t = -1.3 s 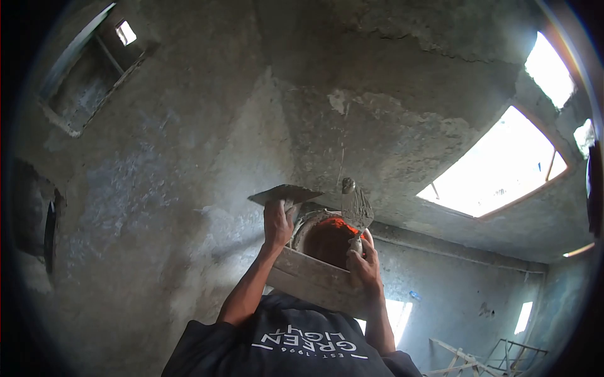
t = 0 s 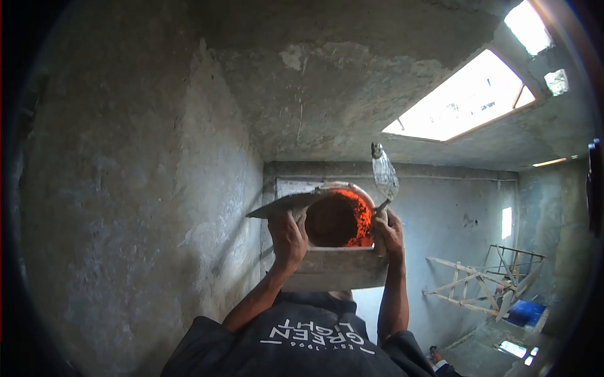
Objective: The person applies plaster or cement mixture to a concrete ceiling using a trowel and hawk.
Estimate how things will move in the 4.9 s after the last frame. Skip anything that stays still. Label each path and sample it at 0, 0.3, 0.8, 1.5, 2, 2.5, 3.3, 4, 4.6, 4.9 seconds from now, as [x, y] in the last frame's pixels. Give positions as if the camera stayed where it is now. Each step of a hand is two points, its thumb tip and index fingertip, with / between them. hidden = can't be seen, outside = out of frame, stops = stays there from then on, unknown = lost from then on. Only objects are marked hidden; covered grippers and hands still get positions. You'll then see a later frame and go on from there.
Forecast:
pointed steel trowel: [385, 179] [383, 178] [383, 174] [376, 180] [421, 145] [419, 163] [437, 181] [434, 87] [421, 12] [408, 4]
flat rectangular plastering hawk: [283, 205] [291, 205] [283, 207] [286, 204] [287, 206] [293, 205] [241, 212] [212, 254] [206, 263] [201, 269]
left hand: [305, 219]/[292, 212] [305, 221]/[294, 213] [301, 221]/[286, 213] [305, 217]/[295, 206] [302, 222]/[290, 210] [305, 220]/[294, 208] [251, 229]/[241, 221] [221, 268]/[209, 264] [208, 277]/[200, 276] [202, 281]/[195, 283]
right hand: [376, 220]/[375, 211] [377, 219]/[375, 212] [377, 224]/[376, 206] [371, 225]/[371, 212] [412, 189]/[408, 184] [411, 216]/[407, 208] [427, 244]/[420, 232] [421, 127]/[419, 127] [402, 27]/[408, 33] [382, 19]/[398, 24]

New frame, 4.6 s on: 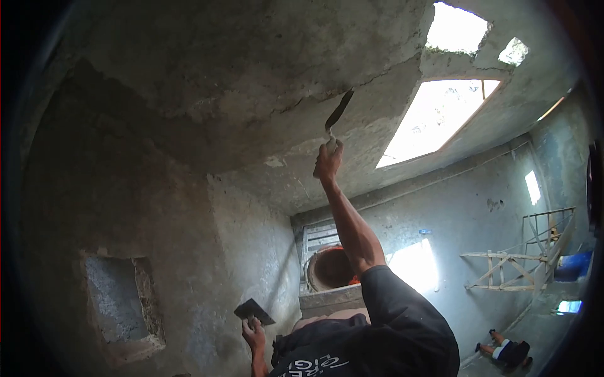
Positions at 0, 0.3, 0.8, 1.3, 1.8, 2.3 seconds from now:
pointed steel trowel: [336, 115] [325, 109] [305, 124] [314, 110] [316, 112] [327, 125]
right hand: [322, 145]/[332, 140] [309, 141]/[323, 135] [295, 162]/[306, 152] [304, 142]/[314, 133] [301, 146]/[312, 135] [307, 156]/[318, 147]

